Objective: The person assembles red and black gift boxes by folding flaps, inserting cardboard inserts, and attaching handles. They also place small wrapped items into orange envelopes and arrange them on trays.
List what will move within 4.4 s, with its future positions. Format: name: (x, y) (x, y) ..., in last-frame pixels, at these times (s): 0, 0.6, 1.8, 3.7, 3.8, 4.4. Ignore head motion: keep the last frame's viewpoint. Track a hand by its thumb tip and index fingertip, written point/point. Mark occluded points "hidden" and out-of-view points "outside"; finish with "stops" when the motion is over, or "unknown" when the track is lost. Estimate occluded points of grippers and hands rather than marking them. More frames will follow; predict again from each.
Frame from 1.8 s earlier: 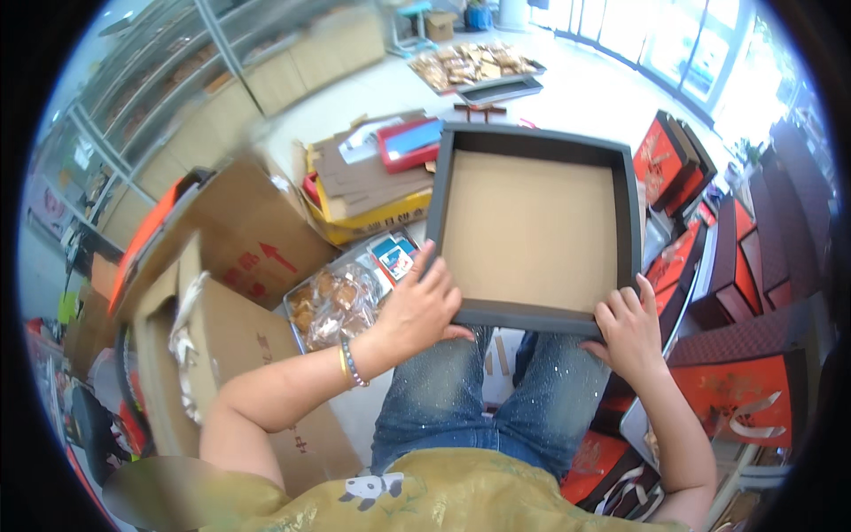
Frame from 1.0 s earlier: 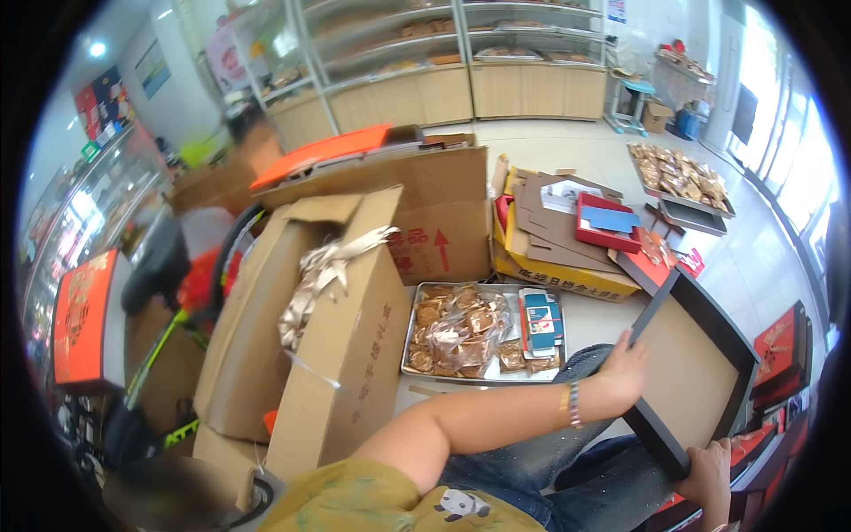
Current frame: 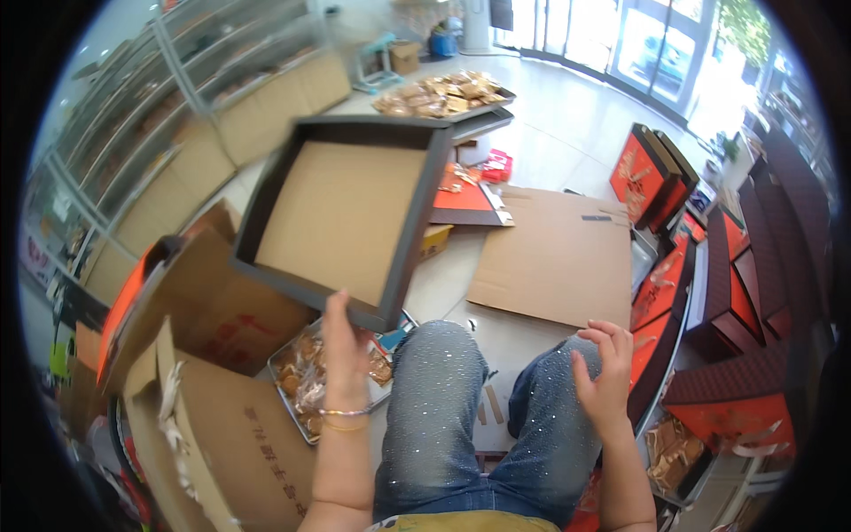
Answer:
black box tray with brown bottom: (346, 217) (437, 237) (429, 315) (442, 290) stops
large flat cardboard sheet: (556, 255) (556, 255) (609, 190) (534, 253) stops
left hand: (340, 290)/(354, 284) (412, 276)/(418, 274) (429, 348)/(428, 352) (472, 278)/(464, 278) (456, 280)/(447, 278) (432, 308)/(417, 304)
right hand: (578, 356)/(585, 336) (554, 326)/(550, 342) (628, 182)/(625, 191) (678, 492)/(676, 498) (673, 486)/(672, 492) (661, 449)/(665, 445)

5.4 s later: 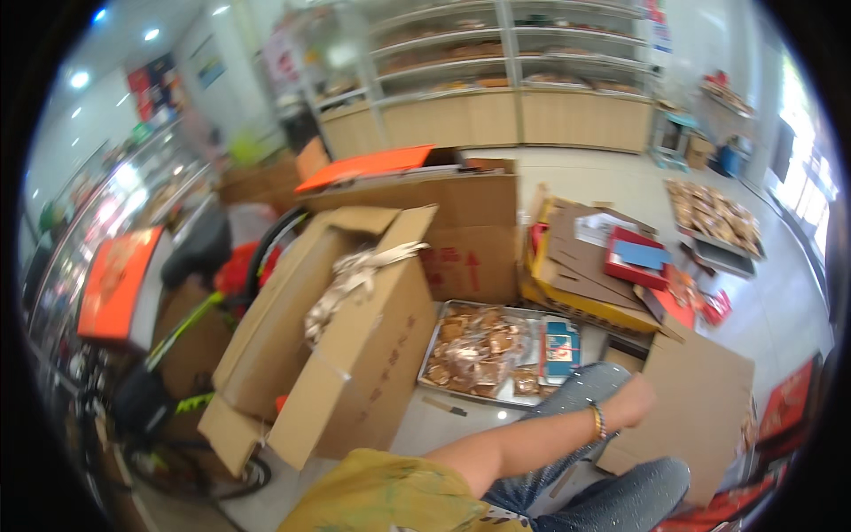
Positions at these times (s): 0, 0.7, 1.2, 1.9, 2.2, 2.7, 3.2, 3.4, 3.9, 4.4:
bunch of gold-wrapped mooncakes: hidden hidden hidden hidden hidden (555, 481) (530, 486) (541, 489) (528, 495) (528, 495)
single gold-wrapped mooncake: hidden hidden hidden hidden hidden hidden (584, 460) (606, 450) (593, 430) (595, 421)
small orange carton: hidden (289, 419) (289, 419) (289, 419) (289, 419) (289, 419) (293, 416) (273, 391) (251, 376) (221, 353)
left hand: (633, 412)/(634, 411) (640, 399)/(641, 393) (621, 379)/(620, 377) (603, 376)/(603, 373) (609, 377)/(611, 363) (280, 379)/(280, 379) (286, 400)/(284, 396) (254, 363)/(250, 365) (303, 339)/(302, 335) (216, 298)/(207, 296)
right hand: (682, 465)/(702, 455) (602, 410)/(618, 392) (558, 399)/(572, 382) (585, 435)/(598, 426) (601, 455)/(613, 448) (600, 453)/(609, 444) (604, 446)/(615, 436) (599, 461)/(621, 434) (605, 445)/(616, 420) (617, 441)/(620, 419)

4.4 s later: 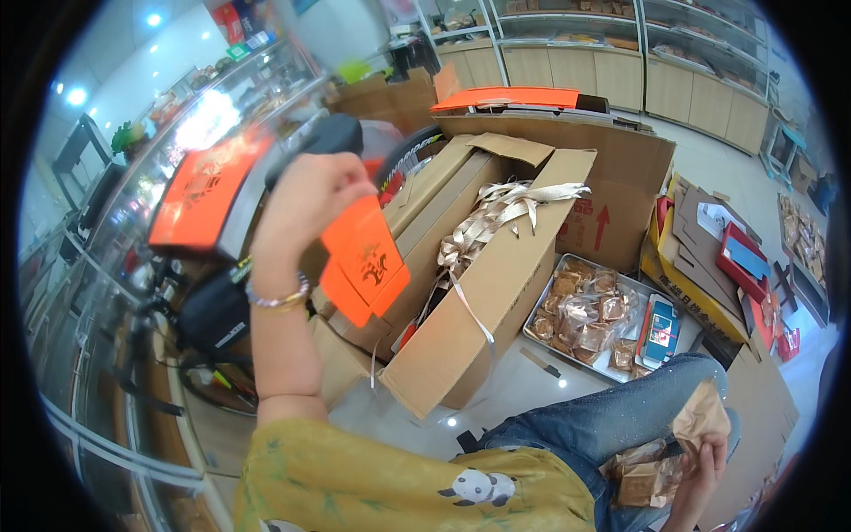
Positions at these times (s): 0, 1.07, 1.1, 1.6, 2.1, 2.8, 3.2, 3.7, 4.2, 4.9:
single gold-wrapped mooncake: (701, 415) hidden hidden (686, 457) stops
small orange carton: (363, 259) (697, 456) (697, 455) (701, 455) (651, 463) (690, 446) (656, 478) (644, 481) (642, 481) (674, 417)
left hand: (366, 194)/(354, 190) (718, 447)/(741, 424) (717, 448)/(735, 429) (691, 440)/(708, 415) (643, 479)/(663, 472) (665, 458)/(682, 425) (668, 470)/(696, 431) (671, 452)/(675, 451) (672, 453)/(676, 449) (681, 387)/(685, 360)
right hand: (711, 442)/(718, 421) (712, 468)/(700, 452) (711, 468)/(697, 452) (708, 491)/(722, 472) outside/(690, 455) (689, 480)/(720, 467) (689, 490)/(693, 467) (677, 485)/(703, 469) (680, 480)/(684, 470) (703, 483)/(710, 472)

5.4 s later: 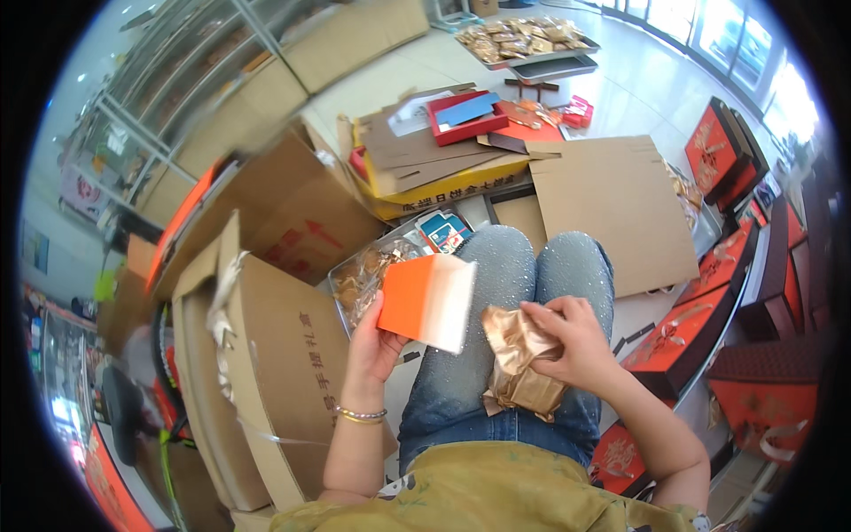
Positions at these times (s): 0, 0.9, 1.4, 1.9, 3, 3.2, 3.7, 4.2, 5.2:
small orange carton: (425, 301) (536, 305) (519, 310) (539, 384) (496, 389) (503, 387) (533, 355) (546, 292) (560, 236)
left hand: (374, 292)/(399, 287) (446, 320)/(468, 295) (491, 381)/(490, 330) (505, 399)/(509, 356) (510, 362)/(511, 349) (512, 361)/(516, 352) (496, 361)/(508, 348) (504, 321)/(516, 310) (537, 265)/(543, 259)
right hand: (539, 359)/(529, 306) (539, 333)/(548, 277) (566, 325)/(598, 266) (560, 373)/(544, 348) (548, 352)/(547, 343) (549, 357)/(545, 354) (539, 351)/(534, 338) (541, 312)/(541, 309) (575, 274)/(570, 265)

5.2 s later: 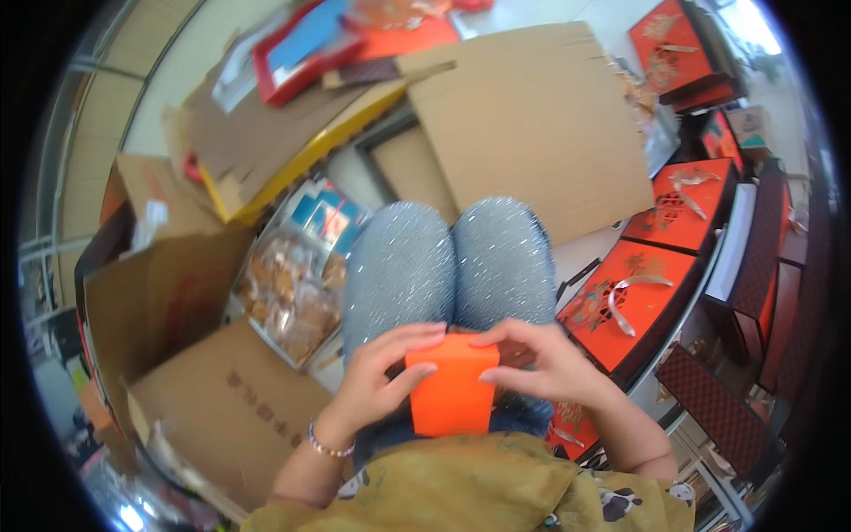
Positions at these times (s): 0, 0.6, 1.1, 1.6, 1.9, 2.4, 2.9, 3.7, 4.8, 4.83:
small orange carton: (452, 384) (685, 117) (737, 137) hidden hidden hidden hidden hidden hidden hidden
bundle of flat teal cartons: (327, 219) (327, 219) (327, 219) (327, 219) (327, 219) (335, 226) (308, 288) (320, 230) stops
left hand: (430, 374)/(439, 347) (373, 318)/(373, 314) (387, 320)/(386, 318) (339, 310)/(355, 310) (349, 289)/(353, 294) (346, 226)/(350, 233) (306, 297)/(322, 280) (367, 280)/(373, 282) (279, 496)/(273, 480) (279, 494)/(272, 478)
right hand: (485, 375)/(479, 348) (688, 135)/(677, 127) (609, 115)/(601, 115) (558, 226)/(552, 226) (532, 262)/(528, 260) (550, 294)/(550, 290) (542, 275)/(541, 272) (467, 274)/(465, 270) (297, 456)/(275, 433) (299, 468)/(277, 448)

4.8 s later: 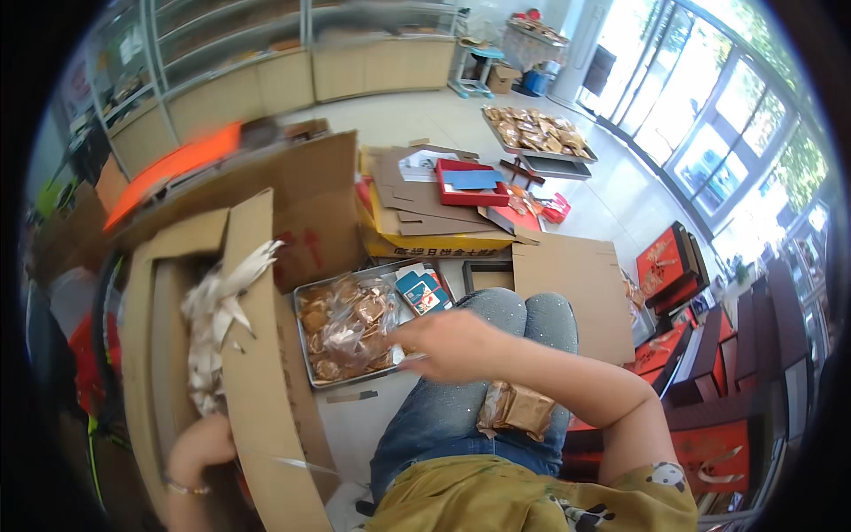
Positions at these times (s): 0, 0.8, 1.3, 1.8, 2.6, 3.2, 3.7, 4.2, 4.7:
bunch of gold-wrapped mooncakes: (516, 408) (516, 408) (524, 422) (629, 300) (565, 230) (544, 245) (551, 242) (545, 236) (547, 228)
left hand: (245, 449)/(249, 430) (378, 368)/(373, 346) (544, 344)/(535, 328) (524, 240)/(519, 239) (502, 227)/(501, 218) stops
right hand: (417, 369)/(405, 344) (546, 389)/(562, 349) (528, 424)/(531, 404) (642, 279)/(627, 279) (577, 216)/(565, 218) (557, 235)/(563, 241) (561, 227)/(557, 233) (553, 221)/(551, 225) (555, 218)/(549, 218)

